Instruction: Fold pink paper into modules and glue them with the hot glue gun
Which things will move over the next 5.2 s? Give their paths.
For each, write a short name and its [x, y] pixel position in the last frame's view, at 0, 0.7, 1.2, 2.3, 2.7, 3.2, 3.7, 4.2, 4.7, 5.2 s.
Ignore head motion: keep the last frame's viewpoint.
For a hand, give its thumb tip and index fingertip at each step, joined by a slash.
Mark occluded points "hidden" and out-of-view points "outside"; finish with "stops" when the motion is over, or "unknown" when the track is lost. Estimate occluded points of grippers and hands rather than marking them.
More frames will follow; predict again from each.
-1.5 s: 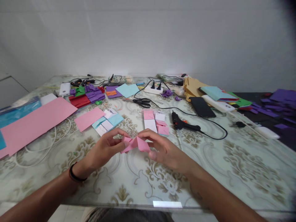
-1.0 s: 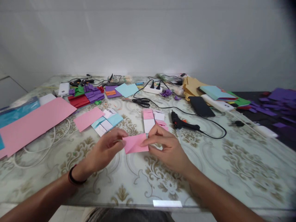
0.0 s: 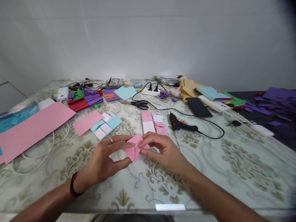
small folded pink paper: [136, 148] [131, 149] [129, 151] [129, 141] [131, 147] [134, 149] stops
left hand: [130, 157]/[136, 147] [133, 154]/[132, 154] [134, 153]/[136, 153] [118, 135]/[124, 132] [130, 146]/[129, 142] [125, 145]/[125, 147] [123, 148]/[128, 153] [123, 146]/[128, 140] [121, 145]/[127, 140] [128, 150]/[132, 147]
right hand: [138, 151]/[139, 149] [135, 154]/[133, 154] [135, 151]/[136, 153] [142, 140]/[143, 144] [137, 148]/[134, 141] [142, 148]/[140, 148] [139, 148]/[139, 141] [139, 149]/[137, 141] [139, 148]/[137, 141] [138, 148]/[136, 148]

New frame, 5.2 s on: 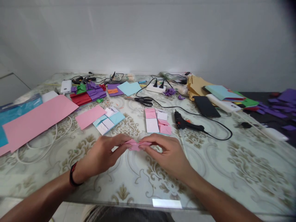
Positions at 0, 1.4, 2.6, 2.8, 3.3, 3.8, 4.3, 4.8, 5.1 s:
small folded pink paper: [136, 146] [134, 146] [129, 149] [127, 147] [129, 151] [124, 145] [126, 136] [136, 142] [141, 150]
left hand: [130, 146]/[134, 143] [129, 146]/[133, 147] [134, 149]/[133, 152] [130, 146]/[124, 155] [133, 153]/[130, 159] [126, 146]/[125, 153] [128, 139]/[128, 127] [136, 151]/[141, 133] [132, 148]/[136, 150]
right hand: [140, 145]/[138, 144] [142, 144]/[142, 148] [139, 148]/[139, 153] [141, 146]/[139, 149] [139, 156]/[139, 156] [150, 144]/[151, 144] [139, 142]/[140, 145] [141, 146]/[141, 149] [141, 151]/[140, 155]

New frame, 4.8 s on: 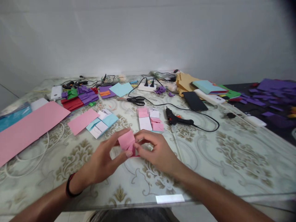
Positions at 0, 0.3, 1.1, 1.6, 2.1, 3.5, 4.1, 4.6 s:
small folded pink paper: [128, 143] [134, 151] [133, 150] [132, 158] [124, 152] [130, 152] [133, 156] [133, 159]
left hand: [129, 152]/[133, 134] [125, 149]/[129, 150] [124, 148]/[127, 147] [127, 152]/[129, 157] [118, 144]/[118, 149] [122, 150]/[126, 156] [126, 151]/[129, 152] [127, 152]/[129, 157]
right hand: [134, 146]/[133, 149] [134, 151]/[133, 155] [136, 147]/[134, 148] [135, 154]/[133, 157] [144, 143]/[143, 144] [136, 153]/[135, 159] [135, 153]/[133, 157] [135, 156]/[133, 159]

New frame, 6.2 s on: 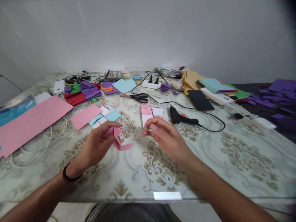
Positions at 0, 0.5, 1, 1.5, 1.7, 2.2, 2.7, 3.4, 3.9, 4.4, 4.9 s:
small folded pink paper: [118, 138] [119, 141] [122, 142] [123, 142] [125, 143] [129, 144] [135, 149] [131, 136] [132, 144] [127, 153] [127, 145]
left hand: [114, 135]/[121, 127] [114, 139]/[123, 130] [118, 136]/[124, 128] [118, 135]/[124, 129] [121, 136]/[125, 133] [127, 145]/[132, 134] [131, 156]/[137, 140] [125, 140]/[126, 139] [126, 143]/[133, 140] [128, 150]/[133, 154] [124, 146]/[127, 150]
right hand: [150, 126]/[145, 128] [146, 132]/[147, 128] [145, 132]/[144, 130] [147, 128]/[140, 125] [141, 146]/[128, 140] [137, 147]/[132, 146] [134, 141]/[135, 137] [140, 138]/[139, 137] [139, 143]/[138, 146] [133, 150]/[135, 154] [140, 144]/[140, 146]

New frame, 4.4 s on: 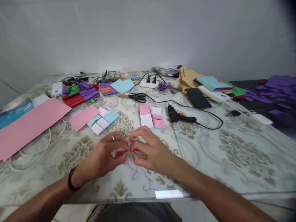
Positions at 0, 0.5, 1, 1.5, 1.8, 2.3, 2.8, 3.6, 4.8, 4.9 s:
small folded pink paper: [126, 154] [126, 145] [126, 153] [128, 155] [130, 150] [134, 147] [125, 142] [123, 139] [127, 147] [125, 144]
left hand: [127, 150]/[132, 154] [123, 146]/[126, 150] [124, 147]/[126, 151] [125, 148]/[126, 154] [118, 141]/[121, 144] [126, 151]/[130, 152] [121, 135]/[122, 132] [125, 143]/[123, 133] [129, 145]/[127, 139] [128, 144]/[126, 135]
right hand: [131, 150]/[133, 154] [138, 144]/[138, 146] [134, 146]/[134, 151] [133, 148]/[134, 154] [139, 142]/[139, 147] [135, 146]/[134, 141] [140, 136]/[137, 141] [131, 146]/[128, 140] [138, 137]/[131, 144] [132, 140]/[128, 143]

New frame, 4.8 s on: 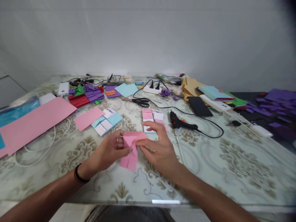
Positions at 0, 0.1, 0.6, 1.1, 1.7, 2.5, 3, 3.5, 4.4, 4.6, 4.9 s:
small folded pink paper: [131, 149] [130, 146] [127, 140] [127, 144] [123, 146] [122, 142] [124, 145] [125, 147] [126, 148] [126, 147] [126, 145]
left hand: [133, 148]/[131, 141] [132, 146]/[131, 137] [125, 139]/[125, 134] [129, 138]/[128, 142] [127, 140]/[125, 143] [125, 139]/[123, 142] [123, 143]/[125, 136] [125, 145]/[128, 134] [124, 144]/[128, 138] [124, 144]/[128, 138] [127, 148]/[130, 137]
right hand: [142, 140]/[136, 146] [136, 142]/[133, 145] [130, 131]/[138, 121] [129, 135]/[128, 135] [129, 132]/[128, 130] [134, 136]/[126, 124] [134, 138]/[121, 130] [136, 140]/[124, 138] [132, 143]/[127, 146] [130, 142]/[127, 144] [129, 140]/[127, 137]

